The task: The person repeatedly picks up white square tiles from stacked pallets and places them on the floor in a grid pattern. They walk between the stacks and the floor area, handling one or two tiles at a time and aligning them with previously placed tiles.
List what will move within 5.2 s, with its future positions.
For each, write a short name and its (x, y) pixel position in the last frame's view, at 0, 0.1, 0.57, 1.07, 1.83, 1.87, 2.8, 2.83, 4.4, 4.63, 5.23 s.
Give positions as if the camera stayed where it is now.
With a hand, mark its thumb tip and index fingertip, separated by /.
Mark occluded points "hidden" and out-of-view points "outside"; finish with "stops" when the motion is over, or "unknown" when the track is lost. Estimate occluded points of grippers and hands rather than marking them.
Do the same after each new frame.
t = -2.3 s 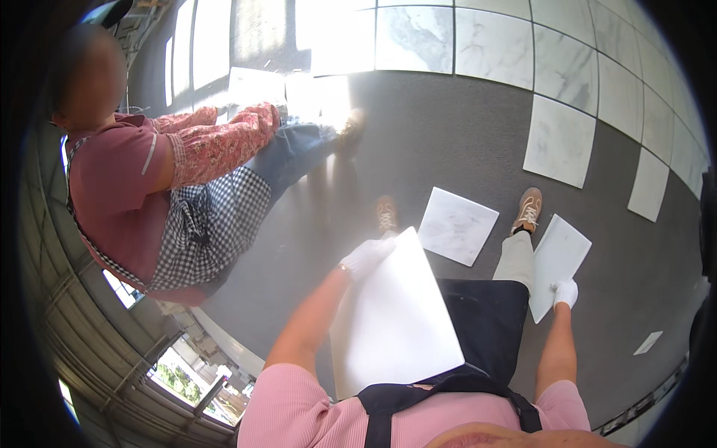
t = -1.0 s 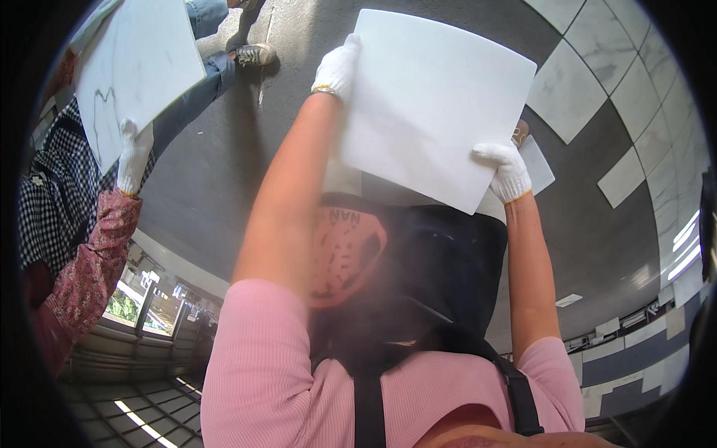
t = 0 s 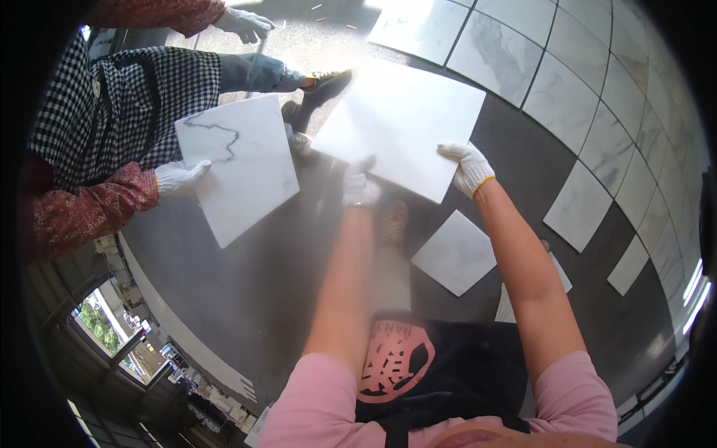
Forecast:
plain white square tile: (401, 125) (398, 122) (381, 104) (299, 25) stops
white tile with faint grey streak: (549, 280) (549, 280) (549, 280) (549, 280) (590, 291) (597, 290) (578, 283) (575, 281) (591, 434) outside outside
left hand: (369, 154)/(370, 144) (367, 148)/(367, 140) (357, 129)/(358, 123) (363, 123)/(359, 121) (462, 229)/(450, 221) (466, 231)/(454, 222) (532, 229)/(495, 240) (525, 228)/(490, 237) outside outside outside
right hand: (440, 147)/(437, 141) (439, 138)/(437, 132) (444, 150)/(440, 144) (556, 310)/(574, 308) (587, 316)/(588, 312) (595, 319)/(596, 314) (607, 330)/(604, 310) (604, 327)/(600, 309) (614, 440)/(608, 424) outside/(599, 434) outside

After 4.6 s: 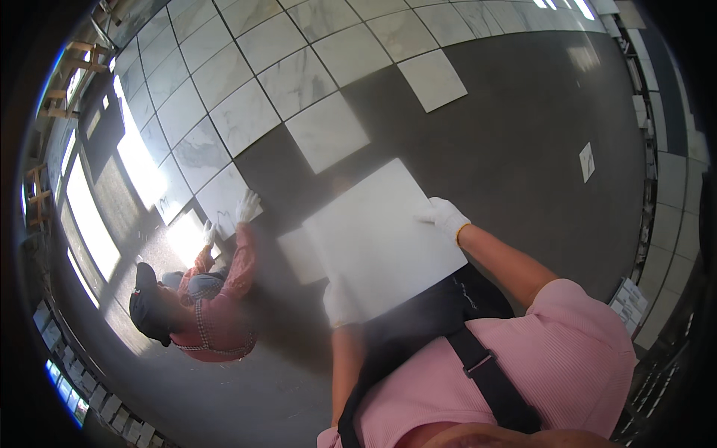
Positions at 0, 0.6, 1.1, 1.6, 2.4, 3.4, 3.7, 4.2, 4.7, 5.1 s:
white tile with faint grey streak: (381, 239) (417, 267) (474, 221) (512, 183) (538, 151) (572, 96) (567, 78) (534, 73) (503, 66) (494, 65)
left hand: (336, 276)/(348, 276) (384, 304)/(386, 305) (440, 251)/(436, 258) (488, 205)/(476, 210) (514, 141)/(502, 151) (558, 86)/(552, 96) (554, 71)/(551, 81) (525, 73)/(522, 82) (498, 69)/(491, 75) (491, 69)/(482, 73)
right hand: (416, 218)/(422, 211) (452, 237)/(449, 231) (509, 196)/(502, 194) (544, 169)/(536, 170) (566, 164)/(558, 166) (588, 97)/(583, 97) (584, 81)/(579, 83) (546, 69)/(542, 71) (516, 61)/(514, 61) (509, 59)/(506, 60)

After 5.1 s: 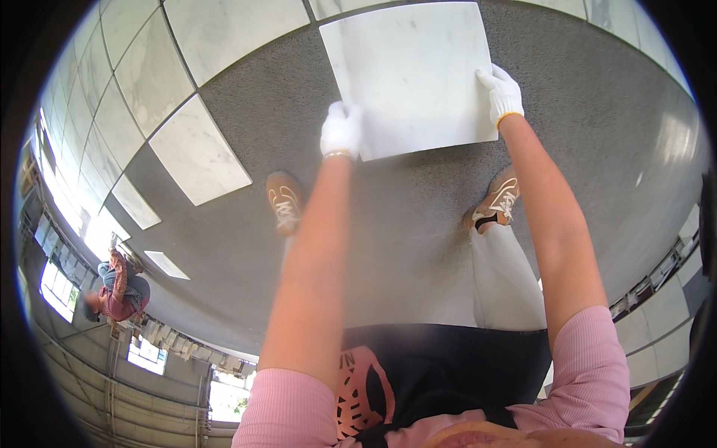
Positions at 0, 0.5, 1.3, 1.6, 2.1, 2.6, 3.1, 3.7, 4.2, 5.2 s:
left hand: (358, 107)/(344, 107) (360, 105)/(343, 108) (357, 107)/(343, 110) (355, 103)/(336, 110) (356, 102)/(336, 99) (358, 102)/(340, 100) (357, 103)/(338, 97) (358, 119)/(343, 112) (384, 308)/(387, 295) (375, 418)/(378, 406)
right hand: (477, 71)/(479, 64) (476, 70)/(478, 63) (476, 68)/(483, 64) (476, 69)/(486, 69) (473, 90)/(491, 74) (473, 88)/(489, 73) (473, 90)/(491, 74) (475, 109)/(493, 80) (405, 313)/(406, 292) (650, 221)/(650, 229)

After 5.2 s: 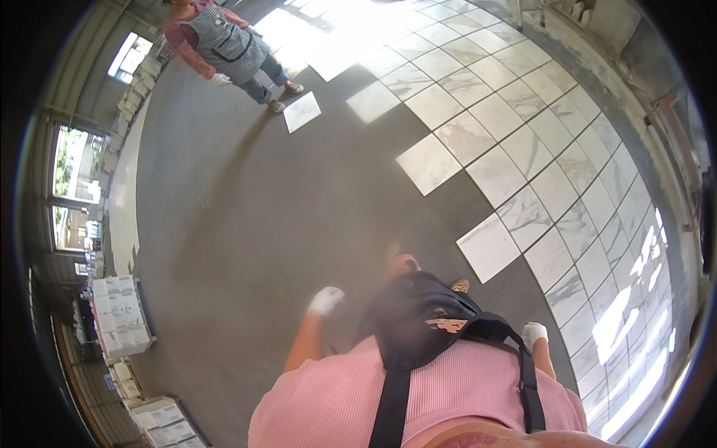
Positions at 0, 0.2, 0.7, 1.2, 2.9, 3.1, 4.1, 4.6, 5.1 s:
left hand: (343, 295)/(343, 296) (339, 312)/(342, 314) (311, 375)/(310, 376) (254, 295)/(253, 296) (215, 403)/(222, 404) (233, 411)/(243, 412) (257, 445)/(260, 443) outside outside
right hand: (524, 324)/(523, 325) (515, 325)/(515, 324) (386, 264)/(386, 256) (211, 314)/(212, 309) (205, 399)/(208, 398) (209, 399)/(214, 400) (205, 408)/(207, 407) (219, 420)/(219, 418) (225, 441)/(226, 441)

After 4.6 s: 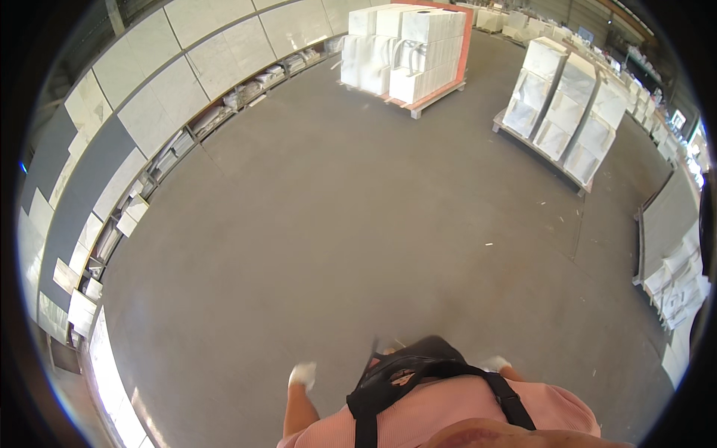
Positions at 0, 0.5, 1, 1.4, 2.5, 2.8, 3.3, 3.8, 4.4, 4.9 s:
left hand: (311, 373)/(312, 372) (328, 278)/(325, 276) (277, 246)/(276, 251) (295, 132)/(296, 133) (307, 88)/(307, 89) (336, 65)/(336, 69) (352, 43)/(352, 45) (382, 19)/(383, 15) (383, 21)/(384, 15) (373, 24)/(373, 19)
right hand: (482, 370)/(483, 370) (466, 271)/(466, 271) (409, 179)/(410, 181) (407, 193)/(410, 199) (379, 127)/(380, 130) (386, 98)/(388, 100) (392, 22)/(395, 18) (397, 27)/(398, 22) (396, 19)/(396, 15) (393, 16)/(394, 13)

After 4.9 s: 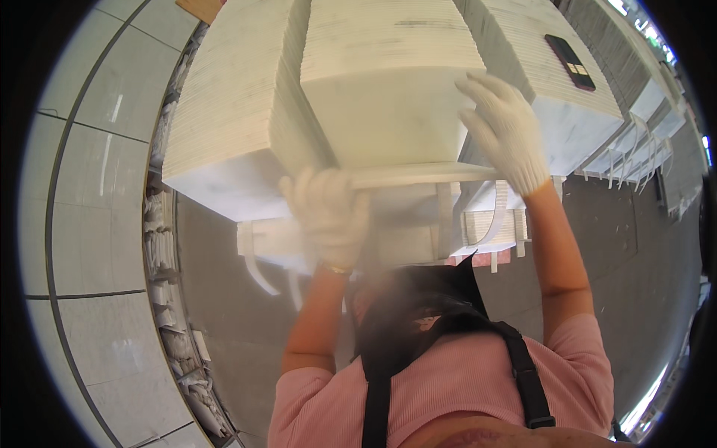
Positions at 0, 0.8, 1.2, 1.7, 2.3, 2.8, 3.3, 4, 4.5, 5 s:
bunch of white marble tiles: (409, 179) (410, 181) (406, 159) (407, 155) (410, 160) (413, 169) (404, 176) (396, 124) (400, 116) (387, 122)
left hand: (361, 191)/(347, 173) (357, 193)/(348, 167) (365, 173)/(346, 142) (369, 172)/(341, 134) (366, 177)/(343, 143) (354, 191)/(339, 153) (364, 182)/(339, 155) (354, 119)/(333, 84) (372, 99)/(345, 68) (170, 162)/(156, 169)
right hand: (470, 117)/(463, 89) (453, 76)/(440, 67) (453, 97)/(447, 86) (463, 119)/(459, 104) (444, 75)/(446, 72) (491, 149)/(485, 121) (465, 189)/(469, 147) (448, 98)/(454, 81) (453, 74)/(453, 48) (383, 105)/(380, 64)

